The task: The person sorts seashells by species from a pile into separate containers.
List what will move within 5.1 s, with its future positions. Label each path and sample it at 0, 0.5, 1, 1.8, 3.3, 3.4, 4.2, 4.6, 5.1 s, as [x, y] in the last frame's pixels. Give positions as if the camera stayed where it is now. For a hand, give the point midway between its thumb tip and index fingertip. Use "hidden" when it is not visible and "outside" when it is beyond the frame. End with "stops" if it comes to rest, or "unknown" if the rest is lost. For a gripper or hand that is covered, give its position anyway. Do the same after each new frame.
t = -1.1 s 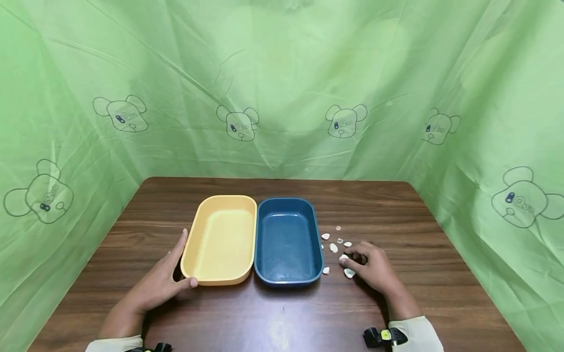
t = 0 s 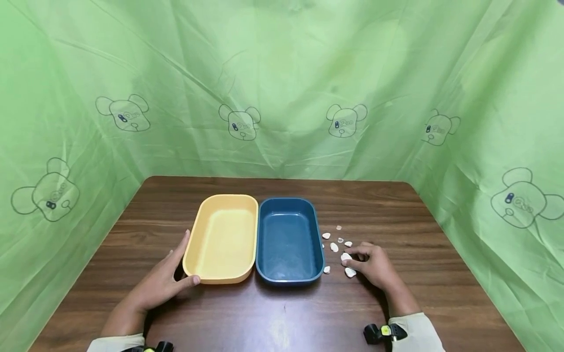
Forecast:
rounded white seashell: [345, 257] [345, 257] [347, 257] [349, 253] [316, 241] [314, 242] [300, 234] stops
right hand: [344, 261] [343, 262] [345, 263] [348, 257] [313, 246] [312, 248] [316, 241] [327, 244] [341, 249]

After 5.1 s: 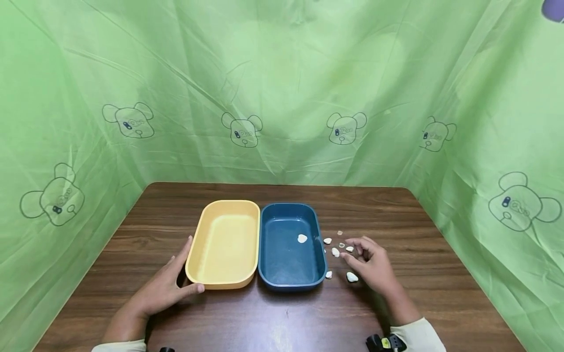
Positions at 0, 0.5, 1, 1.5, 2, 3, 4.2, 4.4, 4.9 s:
triangular white seashell: [352, 277] [352, 277] [352, 277] [352, 277] [352, 277] [352, 276] [347, 247] [338, 242] [319, 242]
right hand: [343, 253] [351, 259] [352, 269] [350, 276] [349, 280] [351, 284] [346, 253] [336, 250] [316, 249]

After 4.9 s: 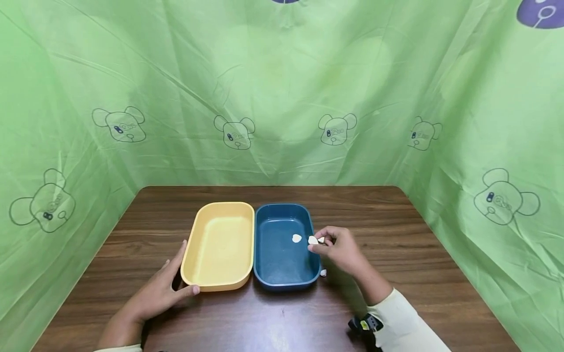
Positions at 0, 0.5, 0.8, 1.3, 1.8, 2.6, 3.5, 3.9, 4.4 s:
triangular white seashell: [313, 241] [306, 240] [304, 255] stops
right hand: [311, 248] [305, 244] [308, 241] [318, 238] [324, 240] [319, 249] [317, 252] stops

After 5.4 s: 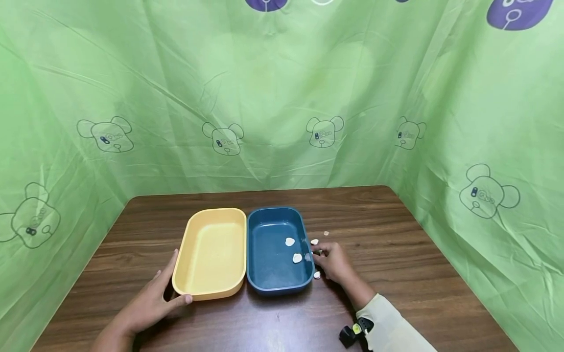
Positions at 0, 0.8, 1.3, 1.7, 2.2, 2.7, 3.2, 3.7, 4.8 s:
teardrop white seashell: hidden [313, 249] [318, 242] [318, 236] [313, 232] [299, 239] [289, 246] [287, 272] [287, 272]
right hand: [308, 257] [314, 256] [318, 248] [319, 243] [314, 237] [299, 244] [289, 251] [292, 249] [316, 235]

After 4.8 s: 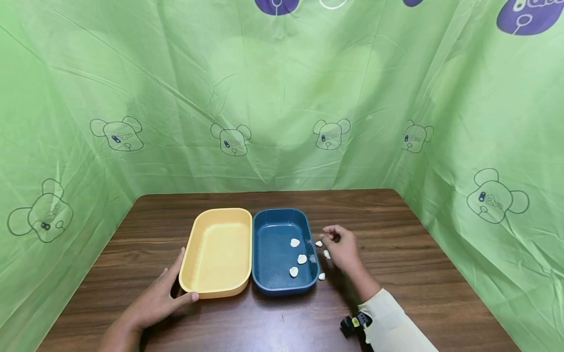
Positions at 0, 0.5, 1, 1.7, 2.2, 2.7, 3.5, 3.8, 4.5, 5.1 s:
small white seashell: [319, 243] [319, 243] [319, 243] [320, 243] [320, 243] [319, 240] [325, 230] [324, 226] [316, 226] [306, 229]
right hand: [321, 236] [322, 243] [321, 246] [320, 248] [320, 249] [320, 245] [324, 233] [323, 230] [314, 229] [303, 233]

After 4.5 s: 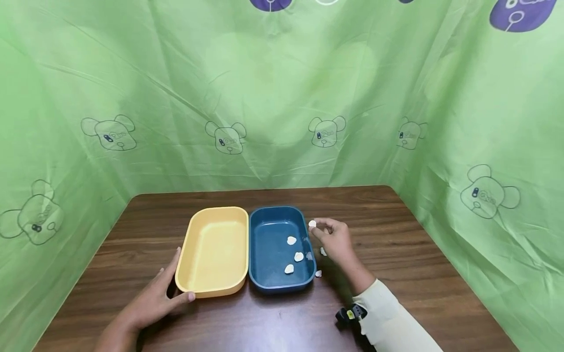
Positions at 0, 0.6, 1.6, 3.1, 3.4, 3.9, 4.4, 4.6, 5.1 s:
small white seashell: [312, 224] [302, 227] [296, 246] stops
right hand: [310, 227] [300, 231] [299, 232] [325, 242] [323, 250] [322, 253] stops

